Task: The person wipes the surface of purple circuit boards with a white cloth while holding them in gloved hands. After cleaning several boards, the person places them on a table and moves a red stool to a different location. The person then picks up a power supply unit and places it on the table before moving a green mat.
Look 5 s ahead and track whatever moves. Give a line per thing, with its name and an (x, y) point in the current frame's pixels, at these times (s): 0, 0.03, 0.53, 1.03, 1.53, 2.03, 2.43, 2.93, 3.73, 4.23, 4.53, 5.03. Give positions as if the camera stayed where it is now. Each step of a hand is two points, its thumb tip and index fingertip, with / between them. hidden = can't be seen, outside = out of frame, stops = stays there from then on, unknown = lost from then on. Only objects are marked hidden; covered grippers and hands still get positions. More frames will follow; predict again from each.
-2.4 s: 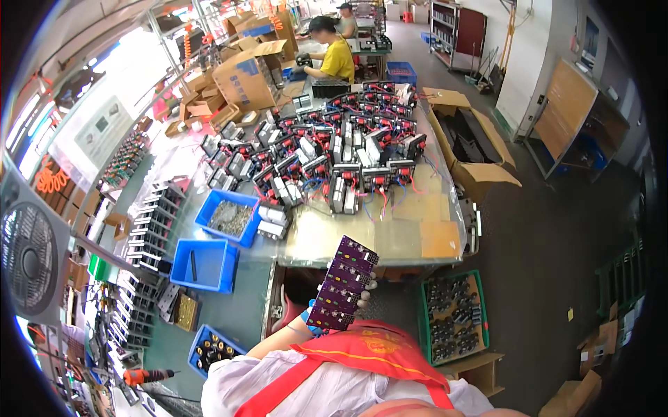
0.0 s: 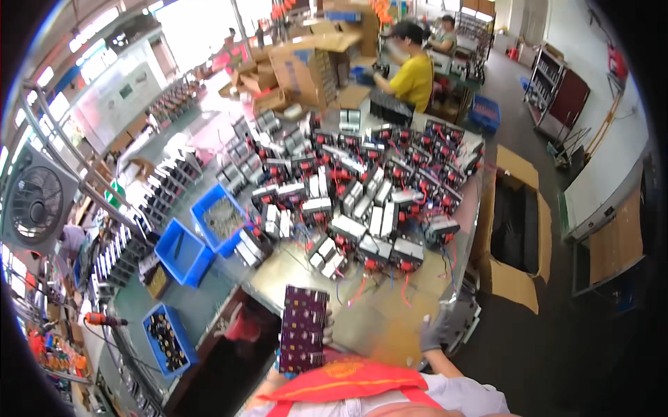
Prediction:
purple circuit board panel: (304, 329) (298, 332) (223, 402) outside outside outside outside hidden hidden hidden hidden hidden
orange-handled cutting pliers: hidden hidden hidden (143, 415) (143, 415) (143, 415) (143, 414) (154, 398) hidden hidden hidden hidden
left hand: (301, 311)/(328, 312) (295, 313)/(323, 315) (216, 391)/(226, 382) outside outside outside unknown
right hand: (425, 320)/(438, 306) (418, 316)/(428, 300) (248, 384)/(249, 382) outside outside outside outside/(134, 413) (153, 408)/(149, 399) unknown

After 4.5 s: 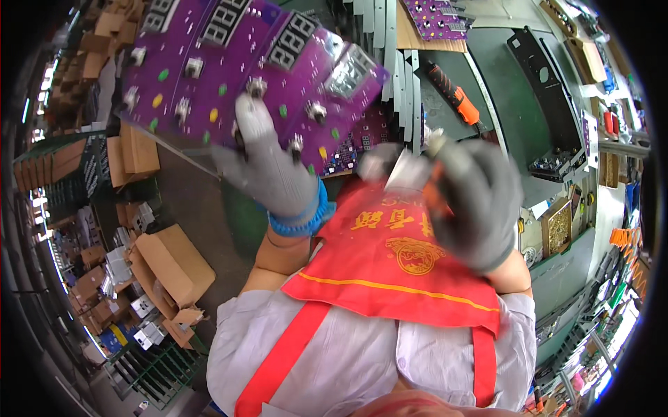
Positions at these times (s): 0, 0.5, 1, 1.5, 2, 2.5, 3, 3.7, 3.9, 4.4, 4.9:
purple circuit board panel: (250, 78) (257, 93) (306, 70) (349, 88) (370, 72) (369, 93) (395, 93) (370, 105) (355, 103) (267, 107) (259, 115)
orange-handled cutting pliers: (420, 175) (459, 134) (442, 184) (478, 145) (450, 184) (490, 140) (495, 133) (475, 106) (400, 220) (379, 89) (386, 94)
wad of white film: hidden hidden (385, 156) (441, 98) (395, 147) (461, 90) (465, 66) (451, 48) (345, 211) (319, 36) (316, 51)
left hand: (264, 108)/(225, 91) (320, 142)/(253, 126) (298, 106)/(269, 81) (315, 154)/(300, 119) (371, 124)/(333, 91) (348, 149)/(321, 122) (397, 148)/(373, 118) (381, 150)/(353, 116) (361, 130)/(348, 113) (294, 157)/(267, 132) (274, 165)/(244, 141)
right hand: (441, 180)/(439, 144) (471, 150)/(492, 102) (452, 200)/(456, 167) (490, 169)/(500, 127) (464, 201)/(472, 178) (488, 173)/(487, 155) (489, 165)/(500, 153) (458, 138)/(467, 117) (393, 218)/(395, 200) (360, 119)/(371, 96) (377, 120)/(371, 74)

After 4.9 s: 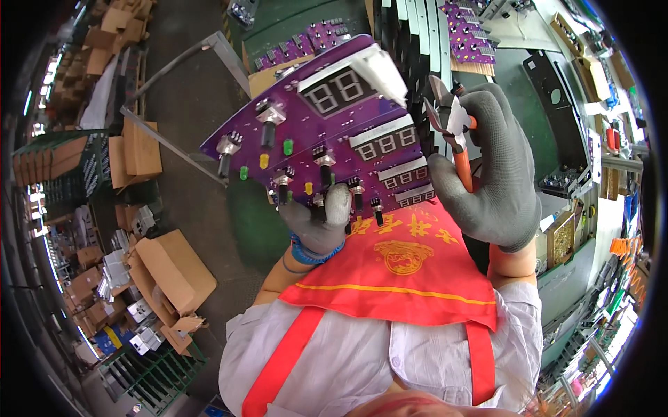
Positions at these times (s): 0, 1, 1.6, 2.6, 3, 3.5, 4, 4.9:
purple circuit board panel: (329, 136) (352, 126) (251, 104) (259, 103) stops
purple circuit board panel: (281, 176) (281, 176) (281, 176) (277, 161) (236, 189) (252, 157) (281, 138) (307, 139)
orange-handled cutting pliers: (457, 128) (367, 264) (411, 190) (399, 188) (396, 181) (414, 185) (451, 174) (475, 181)
wad of white film: (382, 73) (305, 270) (388, 173) (381, 162) (370, 155) (363, 168) (412, 145) (435, 145)
left hand: (332, 188)/(299, 160) (359, 157)/(336, 132) (248, 103)/(242, 101) (309, 176)/(269, 167) (233, 192)/(236, 189) (276, 196)/(252, 185) (315, 173)/(283, 169) (327, 186)/(304, 170)
right hand: (459, 157)/(463, 116) (394, 248)/(397, 232) (405, 206)/(417, 193) (397, 214)/(386, 202) (397, 201)/(391, 191) (416, 206)/(412, 178) (454, 193)/(459, 178) (470, 201)/(474, 186)

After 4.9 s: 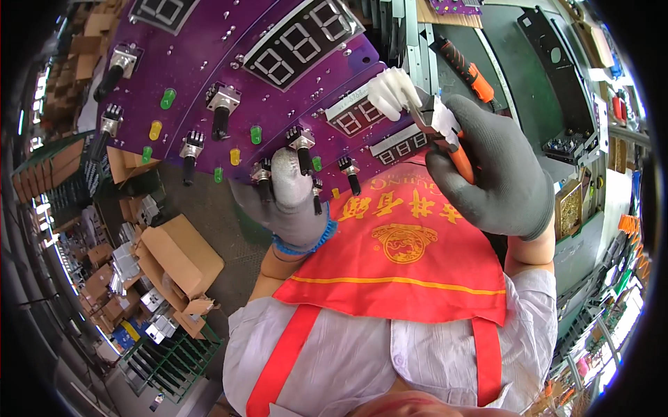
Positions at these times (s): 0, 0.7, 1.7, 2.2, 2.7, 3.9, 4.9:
purple circuit board panel: (256, 104) (298, 85) (303, 80) (274, 111) (258, 145) stops
purple circuit board panel: (323, 135) (323, 135) (323, 135) (323, 135) (323, 135) (324, 158) (247, 143)
orange-handled cutting pliers: (447, 130) (452, 87) (436, 48) (374, 210) (399, 120) (437, 137) (463, 189)
wad of white film: (392, 92) (400, 34) outside (317, 218) (368, 97) (409, 116) (401, 178)
left hand: (283, 149)/(259, 136) (319, 153)/(290, 117) (337, 132)/(303, 107) (278, 131)/(267, 120) (254, 151)/(249, 148) (330, 167)/(316, 177) (253, 201)/(234, 169)
right hand: (444, 155)/(447, 136) (444, 127)/(444, 92) (421, 82)/(411, 45) (380, 223)/(376, 200) (388, 140)/(402, 128) (431, 157)/(435, 142) (464, 206)/(475, 188)

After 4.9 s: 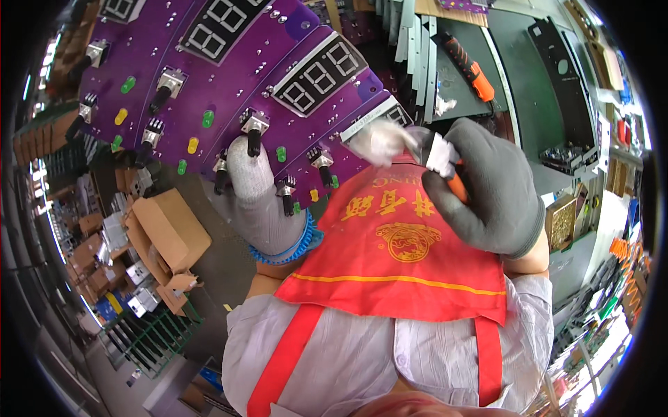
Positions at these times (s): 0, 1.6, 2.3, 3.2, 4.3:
purple circuit board panel: (235, 99) (274, 14) (300, 40) (318, 26) (355, 72)
orange-handled cutting pliers: (441, 160) (405, 263) (426, 162) (415, 153) (438, 130)
wad of white film: (378, 142) (335, 272) (373, 116) (358, 104) (392, 68)
left hand: (232, 152)/(220, 123) (277, 65)/(253, 52) (278, 124)/(288, 101) (347, 102)/(320, 68) (371, 135)/(359, 108)
right hand: (443, 177)/(453, 158) (428, 249)/(432, 227) (449, 175)/(449, 150) (427, 167)/(437, 142) (443, 146)/(451, 121)

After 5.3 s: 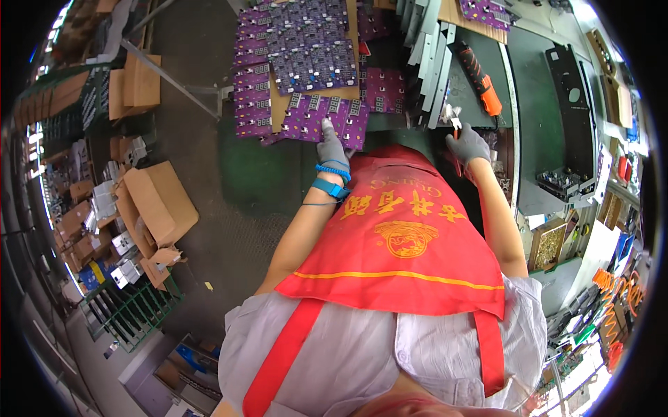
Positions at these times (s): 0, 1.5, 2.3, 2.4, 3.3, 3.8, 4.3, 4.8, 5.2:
purple circuit board panel: (326, 120) (337, 107) hidden hidden hidden hidden hidden hidden hidden
purple circuit board panel: (315, 71) (308, 74) (234, 42) (222, 48) (258, 37) (253, 33) (291, 19) (303, 35) (332, 22)
orange-handled cutting pliers: (456, 133) (498, 166) (447, 90) (453, 115) (434, 117) (465, 112) (339, 245) (475, 65) (341, 250)
small wad of white film: hidden hidden hidden hidden (379, 72) (423, 73) (282, 248) (426, 9) (273, 255)
left hand: (323, 117)/(336, 126) (316, 69)/(310, 68) (259, 100)/(234, 69) (231, 88)/(202, 77) (276, 75)/(255, 61) (276, 82)/(263, 62) (308, 56)/(279, 34) (303, 110)/(283, 64) (340, 48)/(326, 29)
right hand: (454, 137)/(464, 135) (475, 172)/(487, 146) (433, 108)/(441, 49) (449, 122)/(457, 62) (437, 146)/(437, 112) (457, 140)/(461, 101) (388, 217)/(386, 205) (457, 102)/(465, 69) (394, 203)/(402, 189)

